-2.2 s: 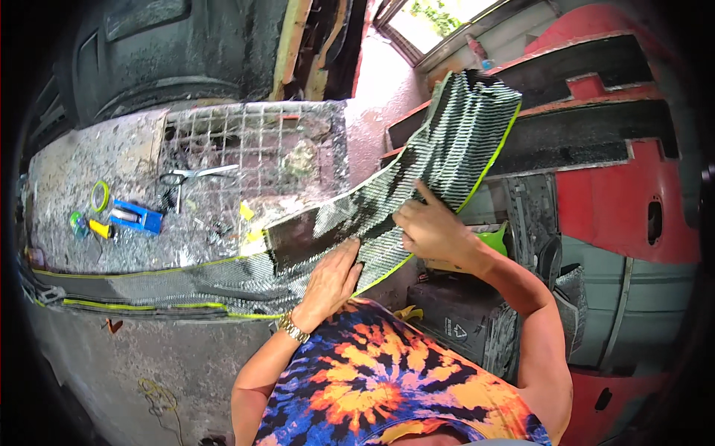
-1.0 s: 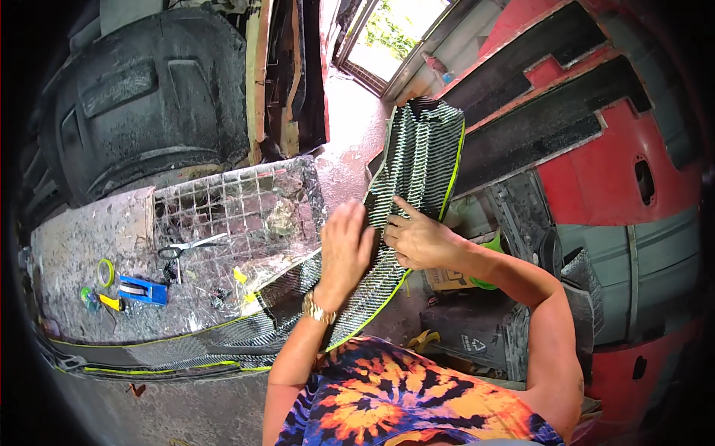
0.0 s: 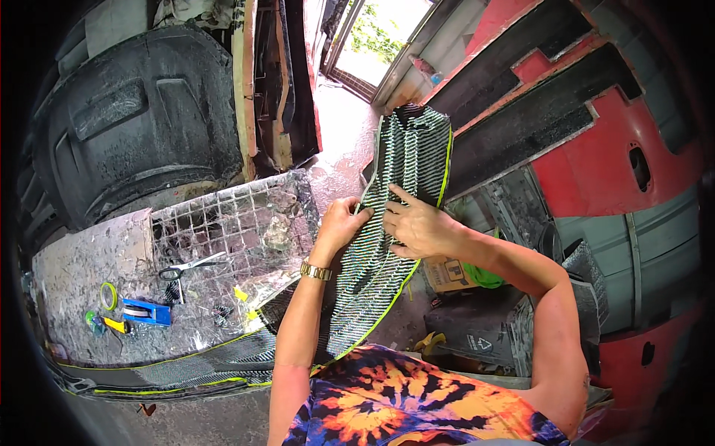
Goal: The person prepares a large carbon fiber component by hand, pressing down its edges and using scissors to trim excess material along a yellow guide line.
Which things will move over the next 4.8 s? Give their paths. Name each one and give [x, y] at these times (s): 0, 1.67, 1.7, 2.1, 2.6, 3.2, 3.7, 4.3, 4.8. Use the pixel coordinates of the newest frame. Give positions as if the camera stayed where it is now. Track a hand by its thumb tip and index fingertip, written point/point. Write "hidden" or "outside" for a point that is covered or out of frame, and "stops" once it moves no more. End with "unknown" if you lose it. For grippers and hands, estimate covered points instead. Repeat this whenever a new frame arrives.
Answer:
carbon fiber sheet with yellow edge: [380, 234] [386, 234] [387, 234] [393, 235] [376, 248] [376, 244] [371, 241] [370, 235] [371, 235]
left hand: [369, 211]/[362, 213] [375, 205]/[359, 207] [375, 205]/[361, 207] [378, 207]/[364, 197] [372, 205]/[363, 200] [377, 192]/[359, 193] [369, 174]/[363, 183] [377, 160]/[366, 167] [376, 155]/[364, 171]
right hand: [393, 248]/[393, 227] [386, 127]/[385, 120] [387, 127]/[385, 120] [387, 114]/[379, 101] [378, 237]/[387, 206] [378, 236]/[383, 218] unknown

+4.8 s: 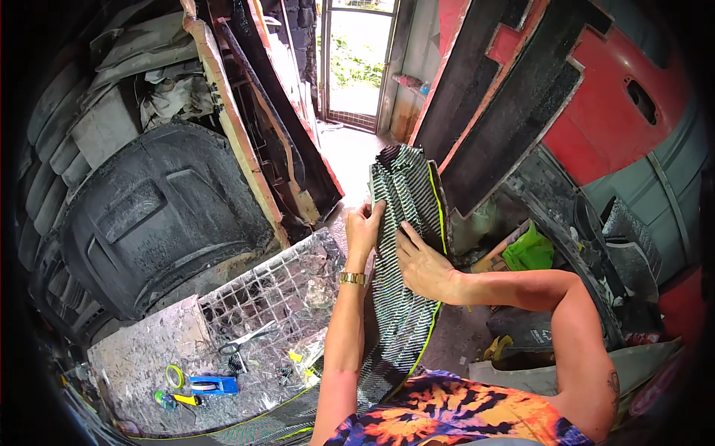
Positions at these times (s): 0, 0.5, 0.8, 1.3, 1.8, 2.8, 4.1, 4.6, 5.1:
carbon fiber sheet with yellow edge: [400, 275] [400, 277] [400, 277] [406, 287] [407, 283] [395, 293] [401, 289] [408, 284] [406, 290]
left hand: [382, 200]/[377, 217] [374, 183]/[374, 195] [371, 183]/[367, 192] [389, 290]/[383, 267] [395, 274]/[390, 240] [404, 327]/[398, 306] [429, 324]/[421, 292] [448, 321]/[437, 293] [449, 313]/[428, 282]
right hand: [407, 274]/[407, 251] [406, 272]/[404, 250] [404, 272]/[402, 250] [483, 228]/[471, 210] [455, 230]/[441, 230] [467, 225]/[432, 230] [491, 225]/[481, 214] [477, 200]/[474, 192] [471, 205]/[468, 195]

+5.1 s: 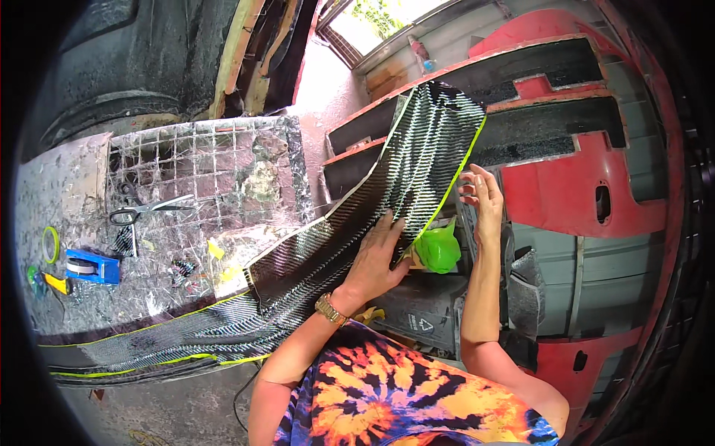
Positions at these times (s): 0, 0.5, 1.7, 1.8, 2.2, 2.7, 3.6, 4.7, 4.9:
carbon fiber sheet with yellow edge: [375, 217] [378, 214] [376, 220] [378, 220] [365, 243] stops
left hand: [404, 259]/[399, 219] [404, 247]/[393, 215] [343, 258]/[342, 242] [345, 259]/[343, 243] [281, 292]/[279, 287] [270, 326]/[268, 325] [324, 362]/[324, 359] [323, 396]/[321, 394] [330, 404]/[326, 402]
right hand: [477, 175]/[470, 166] [453, 174]/[449, 170] [361, 255]/[356, 243] [363, 257]/[356, 243] [376, 254]/[362, 235] [447, 244]/[439, 234] [413, 188]/[390, 180] [375, 327]/[363, 322] [370, 326]/[364, 328]

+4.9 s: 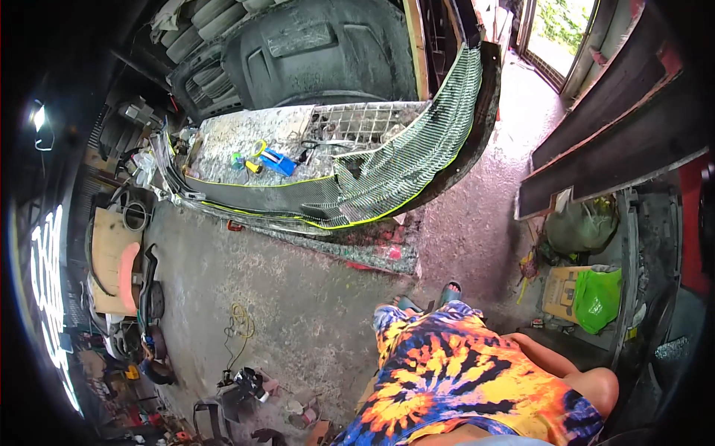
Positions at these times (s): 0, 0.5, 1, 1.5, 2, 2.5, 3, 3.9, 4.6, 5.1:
carbon fiber sheet with yellow edge: [419, 156] [419, 156] [419, 156] [439, 167] [439, 167] [440, 169] [444, 168] [447, 156] stops
left hand: [386, 378]/[387, 378] [347, 341]/[339, 343] [376, 202]/[385, 193] [408, 210]/[414, 196] [403, 217]/[409, 201] [390, 223]/[393, 208] [394, 217]/[401, 198] [460, 179]/[461, 163] [465, 209]/[469, 187] [467, 216]/[474, 187]
right hand: [490, 350]/[487, 351] [459, 372]/[455, 366] [420, 194]/[418, 185] [423, 210]/[428, 192] [425, 213]/[430, 194] [425, 215]/[430, 198] [412, 255]/[414, 240] [489, 220]/[490, 213] [492, 200]/[482, 183] [491, 195]/[486, 183]

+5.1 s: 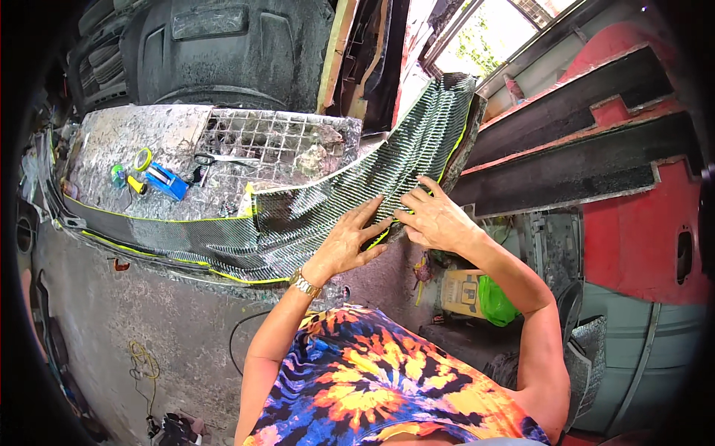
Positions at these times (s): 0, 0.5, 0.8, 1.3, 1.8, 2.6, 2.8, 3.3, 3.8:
carbon fiber sheet with yellow edge: [374, 195] [381, 196] [380, 193] [381, 191] [381, 186] [382, 185] [383, 185] [383, 185] [391, 183]
left hand: [382, 249]/[389, 219] [391, 222]/[397, 197] [410, 206]/[412, 178] [417, 192]/[413, 162] [426, 176]/[420, 144] [438, 152]/[426, 124] [443, 141]/[428, 117] [443, 130]/[437, 112] [453, 133]/[454, 117]
right hand: [408, 229]/[404, 216] [412, 236]/[405, 219] [411, 238]/[408, 225] [410, 239]/[409, 227] [407, 238]/[403, 224] [406, 238]/[403, 222] [405, 238]/[404, 225] [432, 221]/[426, 204] [468, 100]/[499, 80]

